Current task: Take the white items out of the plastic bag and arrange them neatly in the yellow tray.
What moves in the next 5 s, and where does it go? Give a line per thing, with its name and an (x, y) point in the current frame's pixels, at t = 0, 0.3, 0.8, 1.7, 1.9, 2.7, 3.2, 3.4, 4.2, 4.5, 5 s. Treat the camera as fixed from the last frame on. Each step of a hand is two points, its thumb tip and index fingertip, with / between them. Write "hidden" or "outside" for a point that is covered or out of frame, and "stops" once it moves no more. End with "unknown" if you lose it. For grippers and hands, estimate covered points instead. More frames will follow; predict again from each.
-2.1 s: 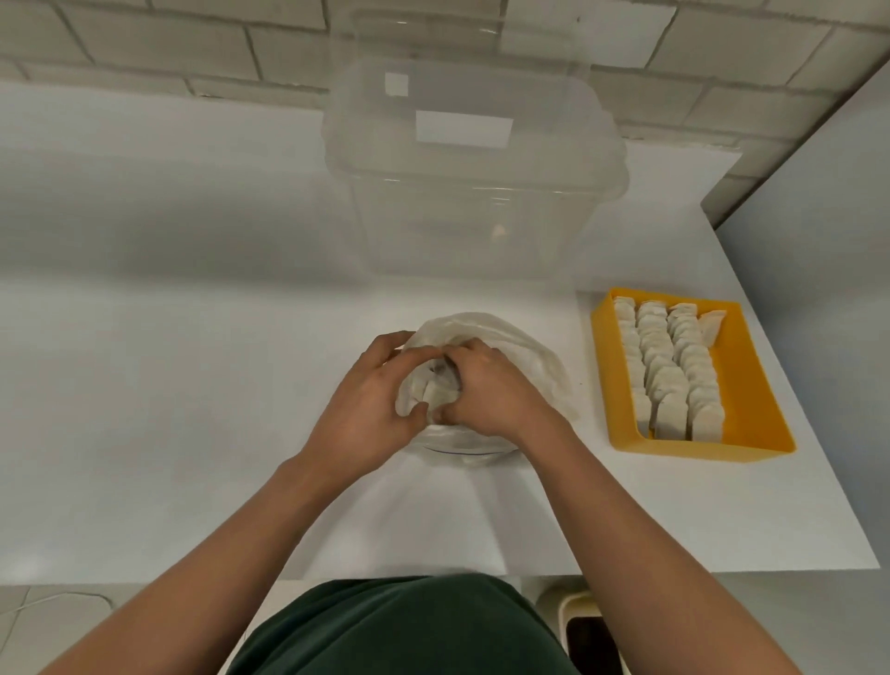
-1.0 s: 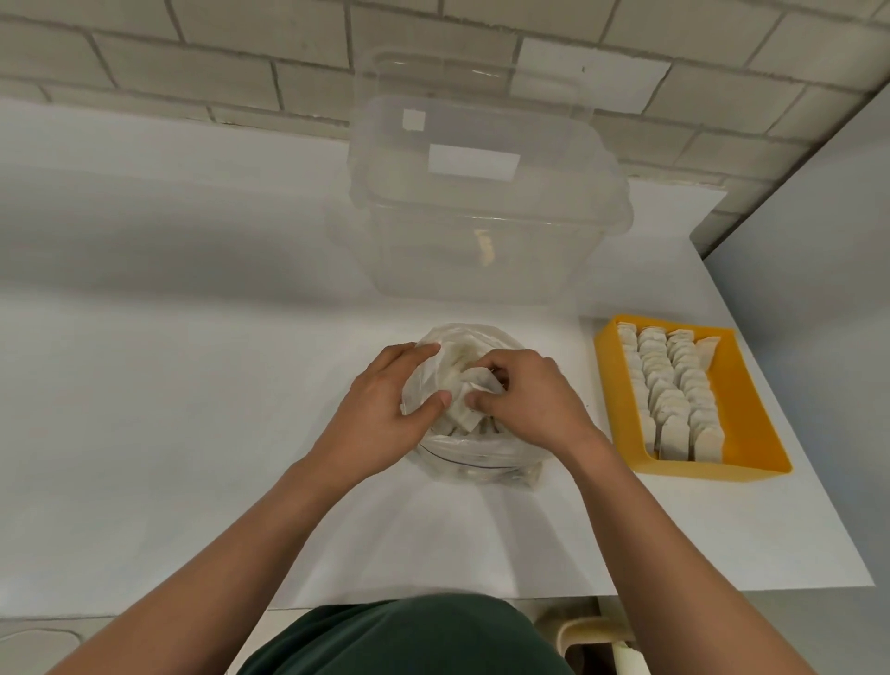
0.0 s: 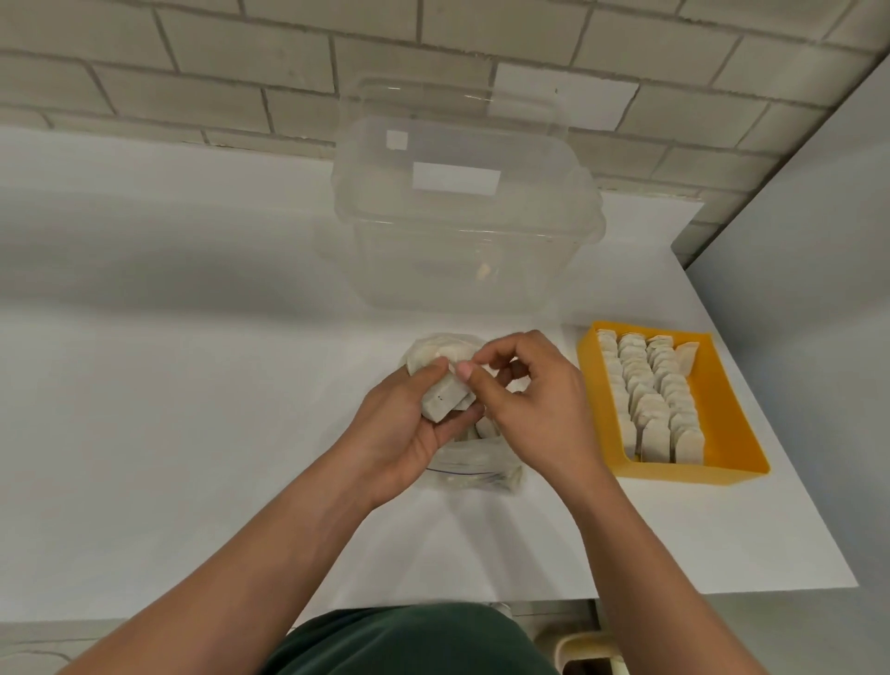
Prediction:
bunch of white tea bags: (445, 379) (442, 375) (476, 376) (561, 378) (560, 379) (559, 376) (553, 374) (549, 376) (557, 377) (563, 373) (578, 376)
white tea bag: hidden hidden (525, 379) (738, 360) (728, 358) (726, 354) (715, 357) stops
left hand: (445, 365)/(468, 363) (445, 360)/(469, 356) (505, 394)/(507, 373) (583, 385)/(584, 376) (584, 388)/(584, 377) (583, 382)/(579, 375) (577, 380)/(574, 372) (572, 382)/(571, 376) (574, 387)/(577, 380) (580, 386)/(581, 376) (593, 369)/(597, 372)
right hand: (461, 367)/(476, 357) (457, 382)/(459, 371) (522, 375)/(520, 361) (725, 354)/(716, 352) (712, 355)/(702, 355) (711, 351)/(709, 353) (708, 345)/(701, 349) (708, 351)/(702, 347) (685, 363)/(690, 369) (694, 365)/(695, 368) (640, 377)/(636, 365)

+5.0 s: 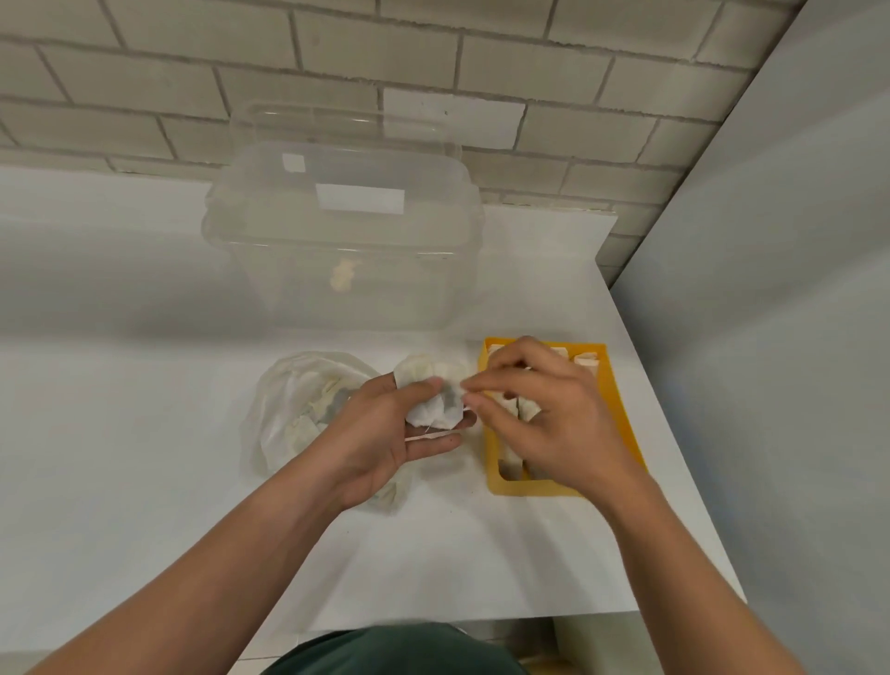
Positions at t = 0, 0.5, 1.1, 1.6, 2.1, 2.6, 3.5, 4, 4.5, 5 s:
bunch of white tea bags: (430, 392) (426, 401) (454, 411) (460, 405) (447, 400) (443, 399) (439, 398) (444, 399) (436, 397) (453, 395)
white tea bag: hidden hidden (492, 357) (591, 356) (589, 380) (590, 385) (595, 417) (595, 396) (584, 374) (586, 370)
left hand: (440, 384)/(453, 388) (428, 365)/(468, 394) (457, 403)/(478, 409) (475, 420)/(483, 412) (463, 412)/(471, 408) (458, 408)/(467, 405) (455, 406)/(465, 404) (458, 408)/(468, 406) (449, 406)/(460, 403) (452, 410)/(472, 401)
right hand: (473, 392)/(468, 380) (435, 426)/(432, 407) (520, 342)/(503, 335) (616, 342)/(603, 341) (602, 366)/(592, 367) (592, 378)/(603, 374) (590, 415)/(588, 400) (612, 384)/(614, 389) (599, 358)/(594, 351) (593, 372)/(593, 373)

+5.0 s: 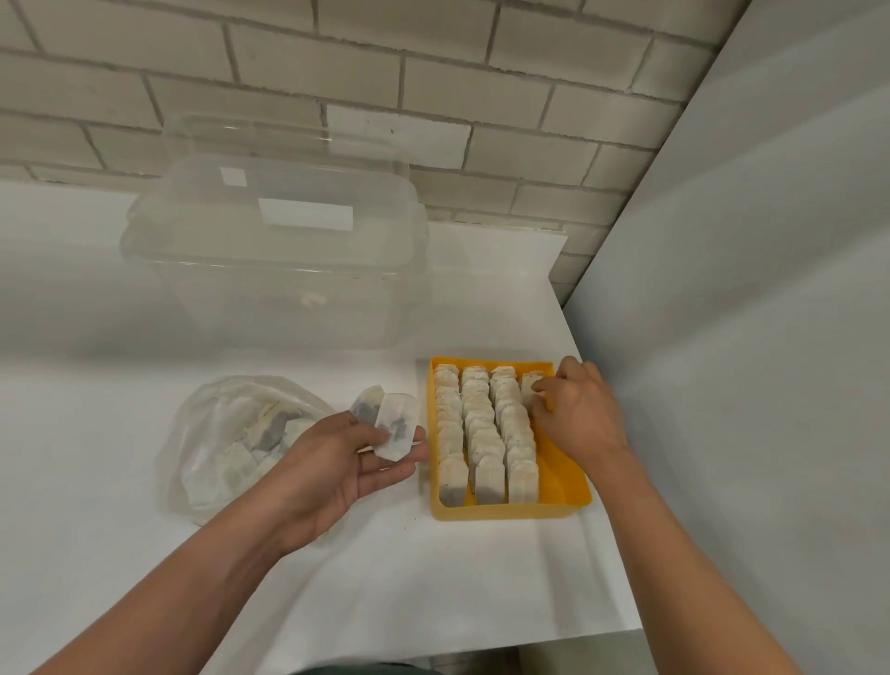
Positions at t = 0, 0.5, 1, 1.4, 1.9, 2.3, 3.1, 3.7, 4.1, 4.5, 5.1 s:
bunch of white tea bags: (387, 420) (392, 410) (394, 425) (393, 424) (393, 428) (415, 418) (517, 398) (538, 415) (535, 405) stops
white tea bag: hidden (413, 433) (486, 390) (542, 409) (535, 401) (536, 400) hidden hidden hidden hidden hidden
left hand: (385, 436)/(407, 426) (407, 419)/(427, 421) (399, 423)/(407, 423) (400, 427)/(410, 427) (403, 435)/(407, 428) (408, 421)/(411, 394) (465, 471)/(450, 419) (468, 500)/(437, 409) (468, 499)/(437, 408) (468, 501)/(437, 409) (417, 457)/(427, 421)
right hand: (537, 391)/(538, 392) (423, 456)/(417, 428) (513, 385)/(507, 374) (554, 394)/(548, 393) (541, 385)/(539, 378) (542, 375)/(537, 361) (539, 393)/(530, 385) (544, 398)/(536, 394) (546, 415)/(551, 413) (542, 413)/(547, 414) (519, 414)/(516, 408)

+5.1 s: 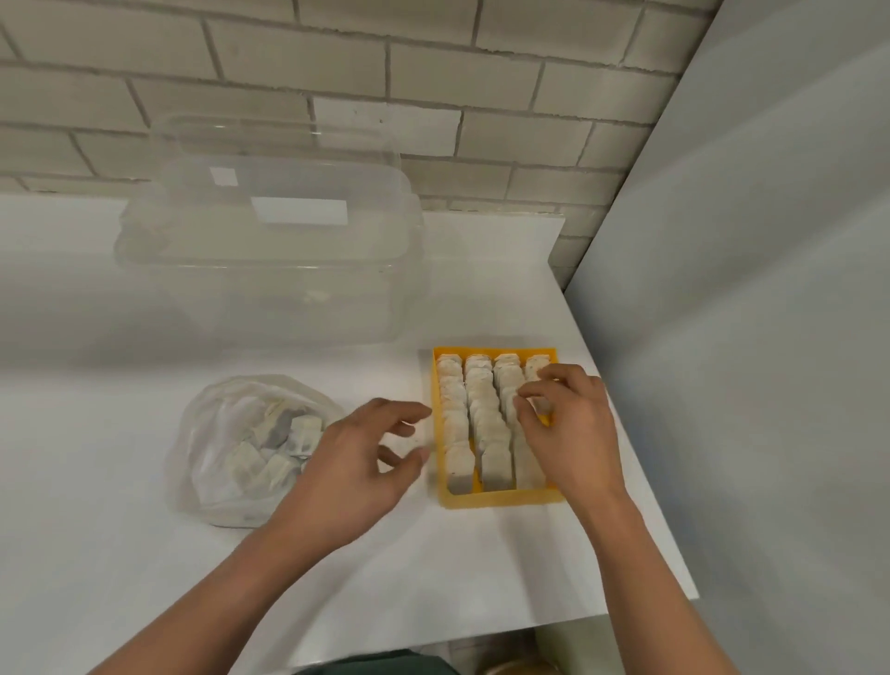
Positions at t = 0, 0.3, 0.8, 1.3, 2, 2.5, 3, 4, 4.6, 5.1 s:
clear plastic bag: (253, 448) (253, 448) (271, 458) (284, 468) (276, 475) (283, 469) (270, 464) stops
bunch of white tea bags: hidden hidden hidden (303, 480) (294, 485) (300, 451) (273, 429) (272, 445) (311, 433) (367, 429)
white tea bag: hidden hidden hidden hidden hidden hidden hidden hidden (333, 429) (405, 418)
left hand: (423, 448)/(431, 412) (251, 440)/(251, 419) (239, 477)/(229, 412) (273, 523)/(256, 432) (254, 523)/(260, 474) (251, 492)/(253, 487) (236, 415)/(226, 425) (302, 451)/(316, 432) (350, 452)/(356, 424) (401, 439)/(403, 421)
right hand: (523, 400)/(520, 395) (327, 443)/(320, 439) (314, 440)/(341, 463) (325, 471)/(296, 457) (300, 487)/(288, 478) (293, 446)/(299, 431) (288, 402)/(286, 404) (279, 447)/(286, 429) (343, 415)/(346, 413) (417, 403)/(412, 399)

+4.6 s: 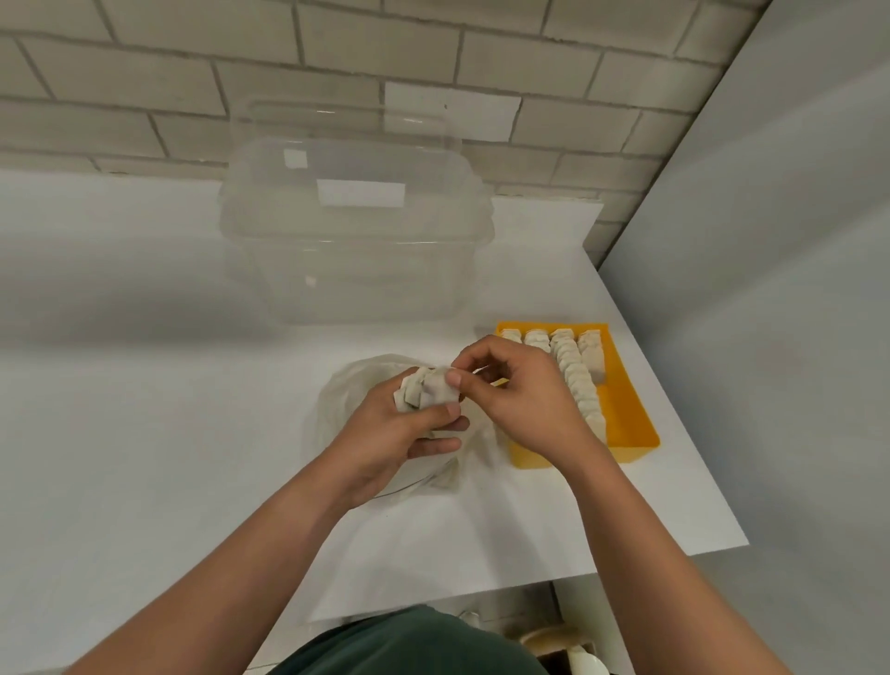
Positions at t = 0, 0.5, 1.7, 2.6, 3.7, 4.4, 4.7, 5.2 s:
bunch of white tea bags: (423, 391) (470, 388) (489, 381) (505, 383) (502, 383) (502, 377) (506, 377) (494, 365)
white tea bag: (442, 387) (508, 376) (603, 372) (603, 370) hidden hidden hidden hidden
white tea bag: hidden hidden hidden hidden (535, 376) (538, 371) (543, 378) (613, 374)
left hand: (461, 407)/(459, 384) (505, 395)/(499, 382) (507, 381)/(509, 372) (526, 386)/(521, 379) (540, 395)/(540, 378) (546, 387)/(545, 368) (546, 390)/(544, 372) (512, 375)/(516, 356)
right hand: (453, 374)/(456, 372) (519, 363)/(513, 360) (607, 361)/(595, 347) (606, 364)/(606, 356) (543, 348)/(528, 337) (559, 347)/(553, 346) (565, 367)/(557, 365) (632, 360)/(624, 359)

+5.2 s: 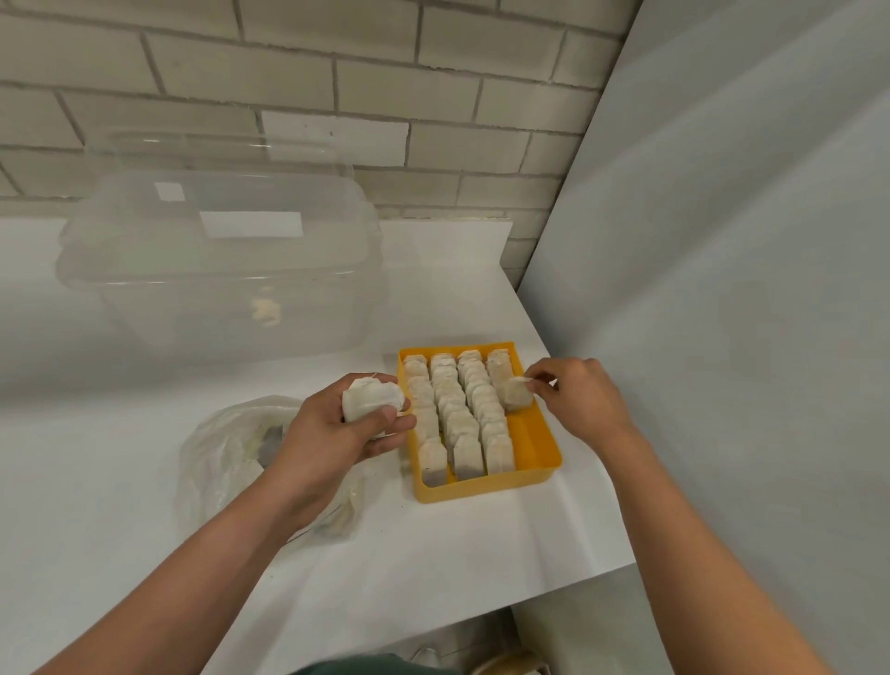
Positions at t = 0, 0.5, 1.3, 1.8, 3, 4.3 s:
bunch of white tea bags: (371, 401) (367, 400) (377, 404) (390, 404) (399, 413) (374, 398)
white tea bag: hidden hidden hidden hidden (414, 401) (514, 403)
left hand: (391, 410)/(395, 389) (386, 406)/(390, 393) (394, 409)/(399, 395) (402, 402)/(404, 390) (423, 420)/(429, 407) (388, 418)/(395, 391)
right hand: (531, 379)/(525, 378) (520, 389)/(518, 379) (507, 418)/(509, 413) (475, 379)/(469, 379) (419, 386)/(410, 374) (520, 392)/(517, 379)

